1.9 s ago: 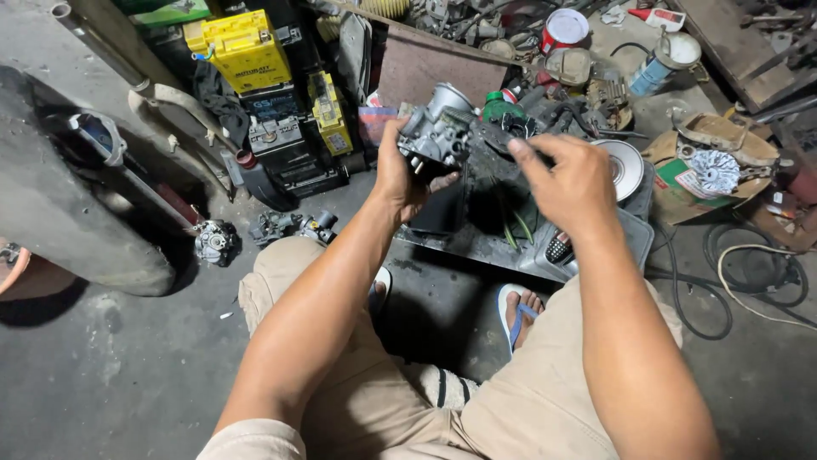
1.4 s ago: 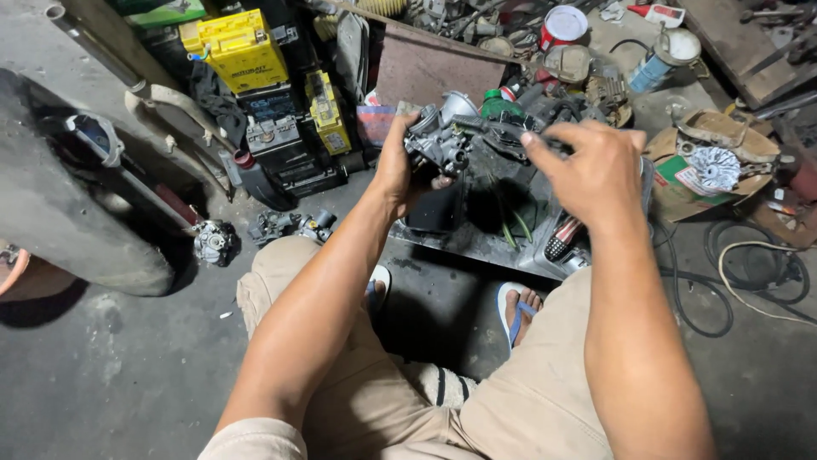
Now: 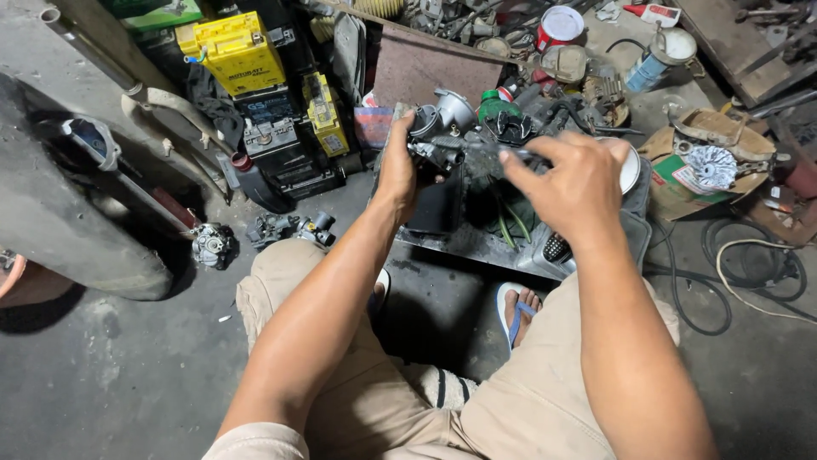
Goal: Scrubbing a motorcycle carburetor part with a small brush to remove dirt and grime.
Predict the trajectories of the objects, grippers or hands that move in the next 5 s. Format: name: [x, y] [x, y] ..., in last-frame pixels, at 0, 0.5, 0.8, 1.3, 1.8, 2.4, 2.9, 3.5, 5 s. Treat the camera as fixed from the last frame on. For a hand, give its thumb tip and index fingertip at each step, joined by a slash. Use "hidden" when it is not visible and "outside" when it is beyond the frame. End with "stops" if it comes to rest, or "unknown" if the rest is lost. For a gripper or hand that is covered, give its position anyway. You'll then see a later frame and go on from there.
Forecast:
left hand: [411, 105]/[427, 120] [413, 105]/[427, 122] [417, 104]/[433, 123] [408, 101]/[433, 117] [412, 103]/[433, 117] [410, 103]/[427, 119] [408, 109]/[423, 123] [399, 106]/[421, 119] [381, 98]/[413, 117]

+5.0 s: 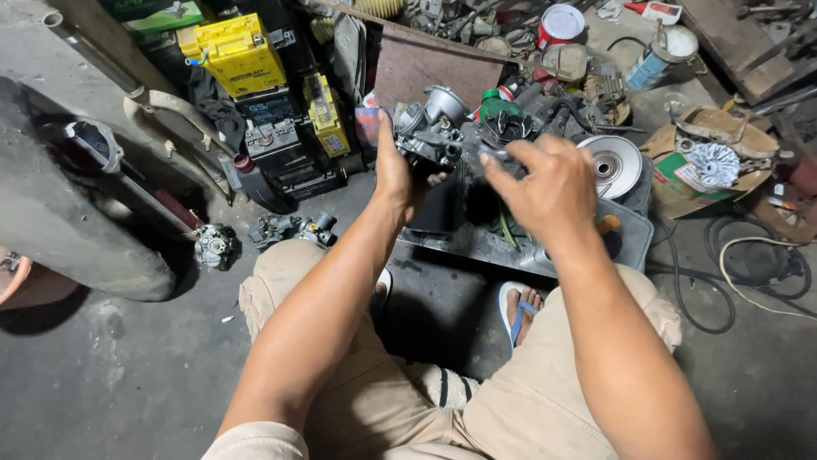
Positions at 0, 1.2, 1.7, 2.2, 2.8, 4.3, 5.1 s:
silver metal carburetor body: [430, 128] [441, 138] [438, 136] [439, 134] [431, 127] [436, 135] [446, 138]
small cleaning brush: [485, 149] [485, 149] [503, 143] [488, 152] [488, 151] [507, 144] [487, 154]
left hand: [378, 98]/[410, 117] [401, 98]/[437, 117] [398, 100]/[432, 115] [398, 106]/[429, 121] [387, 109]/[405, 117] [394, 104]/[426, 119] [410, 100]/[443, 122]
right hand: [486, 160]/[509, 157] [486, 156]/[512, 147] [506, 147]/[530, 147] [490, 160]/[517, 154] [492, 154]/[518, 154] [510, 150]/[531, 145] [494, 164]/[510, 154]

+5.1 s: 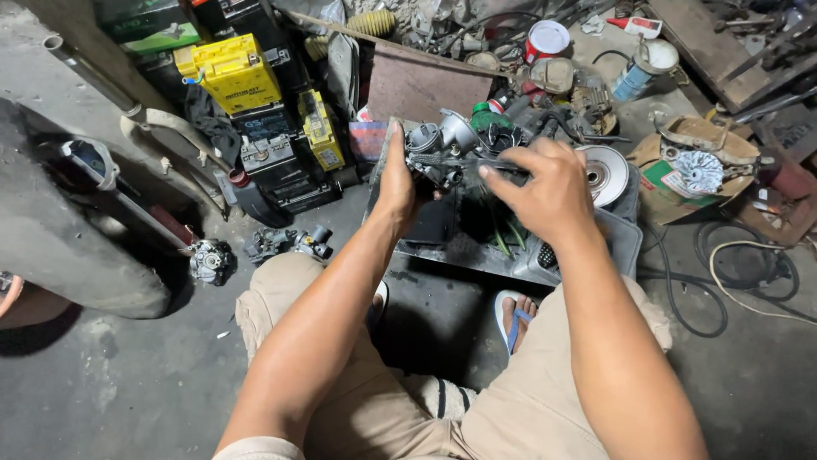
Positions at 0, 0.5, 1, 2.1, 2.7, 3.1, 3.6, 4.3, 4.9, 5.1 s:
silver metal carburetor body: [438, 149] [433, 148] [424, 148] [425, 145] [414, 141] [405, 138] [410, 133] [421, 138] [429, 140] [424, 133]
small cleaning brush: [477, 165] [499, 158] [517, 151] [488, 165] [513, 154] [470, 212] [498, 178] [502, 152] stops
left hand: [401, 114]/[435, 134] [396, 116]/[432, 135] [384, 119]/[420, 137] [380, 125]/[410, 137] [369, 119]/[405, 128] [373, 118]/[402, 131] [374, 121]/[403, 131] [387, 120]/[414, 135] [393, 119]/[419, 134] [390, 118]/[406, 124]
right hand: [485, 175]/[500, 165] [507, 168]/[526, 159] [515, 158]/[535, 154] [495, 176]/[517, 168] [524, 167]/[538, 166] [482, 223]/[482, 216] [511, 184]/[529, 192] [509, 161]/[522, 163] stops

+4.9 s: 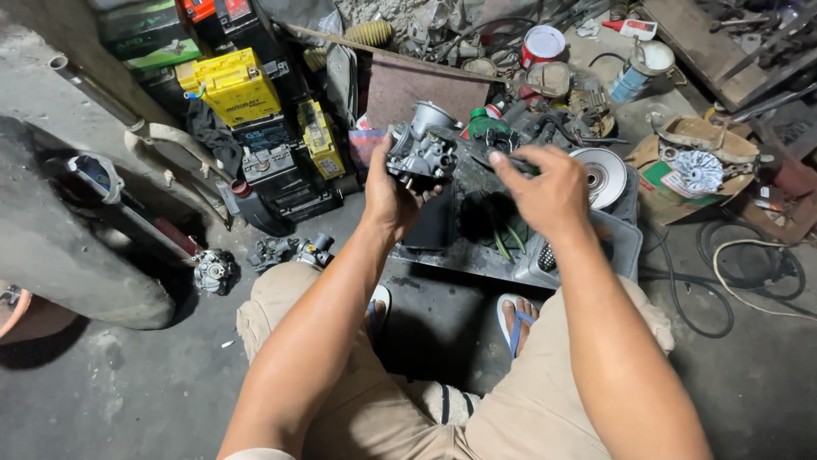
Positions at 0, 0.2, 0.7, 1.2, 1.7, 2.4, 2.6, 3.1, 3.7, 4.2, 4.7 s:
silver metal carburetor body: [423, 146] [417, 139] [421, 132] [422, 140] [422, 143] [420, 144] [421, 144] [418, 143] [412, 130] stops
small cleaning brush: [492, 155] [490, 151] [501, 142] [490, 150] [481, 162] [480, 160] [481, 164] [464, 172] [494, 154] [467, 170] [450, 187]
left hand: [386, 126]/[412, 139] [382, 124]/[400, 131] [432, 145]/[390, 131] [454, 171]/[399, 135] [448, 176]/[388, 135] [444, 177]/[383, 129] [445, 178]/[382, 130] [442, 178]/[387, 136] [433, 154]/[384, 131] [452, 160]/[385, 118] [437, 153]/[359, 106]
right hand: [497, 161]/[511, 162] [500, 158]/[515, 162] [505, 151]/[518, 158] [497, 160]/[512, 161] [489, 174]/[494, 167] [493, 178]/[500, 168] [493, 180]/[498, 168] [470, 195]/[478, 187] [503, 166]/[498, 156] [478, 188]/[477, 174] [460, 205]/[458, 204]

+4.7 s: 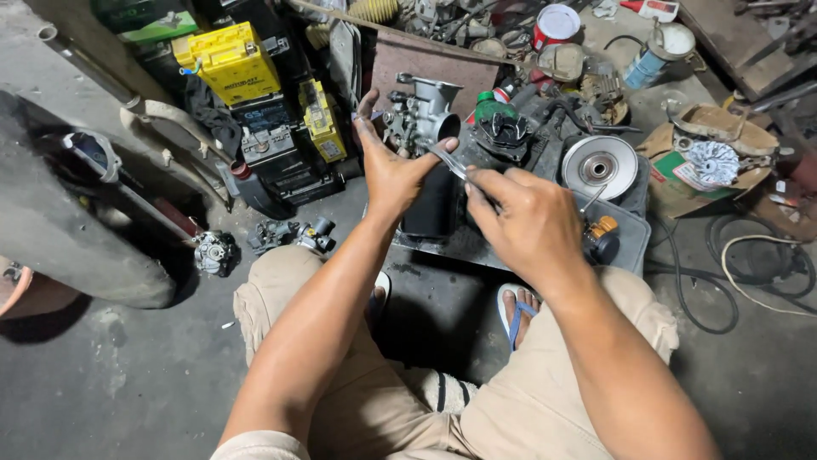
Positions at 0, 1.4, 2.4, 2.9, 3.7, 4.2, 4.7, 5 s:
silver metal carburetor body: [421, 116] [421, 122] [397, 114] [407, 121] [422, 135] [431, 135] stops
small cleaning brush: [461, 170] [447, 159] [489, 160] [498, 161] [499, 170] [496, 164] [479, 168] [488, 164]
left hand: [448, 135]/[369, 84] [396, 109]/[386, 117] [362, 92]/[376, 104] [378, 99]/[389, 108] [396, 109]/[406, 128] [414, 119]/[417, 128] [417, 121]/[417, 118] [419, 119]/[418, 112]
right hand: [471, 189]/[468, 188] [463, 184]/[454, 176] [500, 176]/[497, 166] [514, 174]/[512, 167] [519, 179]/[519, 178] [512, 175]/[526, 176] [491, 178]/[502, 193] [498, 169]/[506, 180]

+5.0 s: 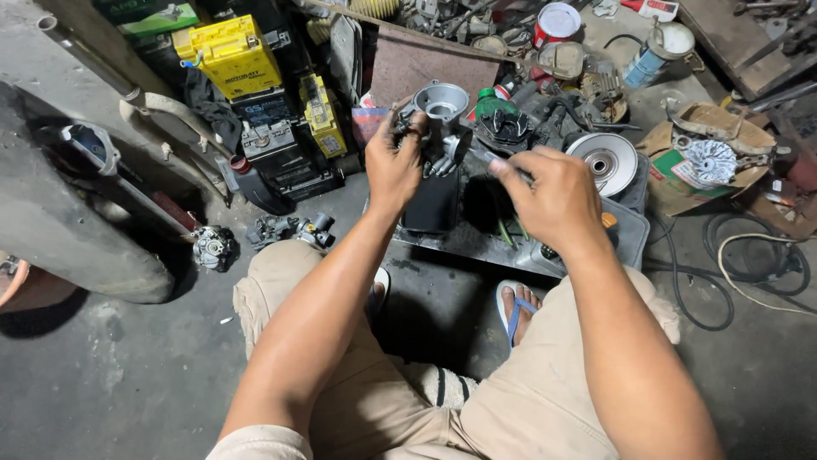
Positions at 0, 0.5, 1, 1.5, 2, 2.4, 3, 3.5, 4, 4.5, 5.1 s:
silver metal carburetor body: [435, 128] [435, 125] [411, 111] [415, 113] [421, 113] [412, 118] [421, 125] stops
small cleaning brush: [492, 160] [488, 172] [508, 141] [503, 156] [498, 169] [518, 145] [487, 158] [484, 153] [478, 158] [471, 162] [465, 157]
left hand: [421, 114]/[421, 107] [410, 110]/[417, 119] [365, 90]/[399, 102] [406, 94]/[417, 100] [420, 103]/[422, 114] [405, 102]/[391, 113] [431, 121]/[379, 120] [424, 116]/[399, 104] [439, 119]/[393, 109] [446, 125]/[393, 113] [439, 120]/[390, 102]
right hand: [502, 165]/[510, 177] [497, 170]/[497, 200] [517, 158]/[514, 158] [485, 218]/[480, 213] [505, 180]/[506, 169] [531, 161]/[537, 159] [490, 171]/[510, 171] [495, 159]/[507, 161] [489, 171]/[497, 167] [481, 171]/[483, 185] [470, 171]/[476, 167]

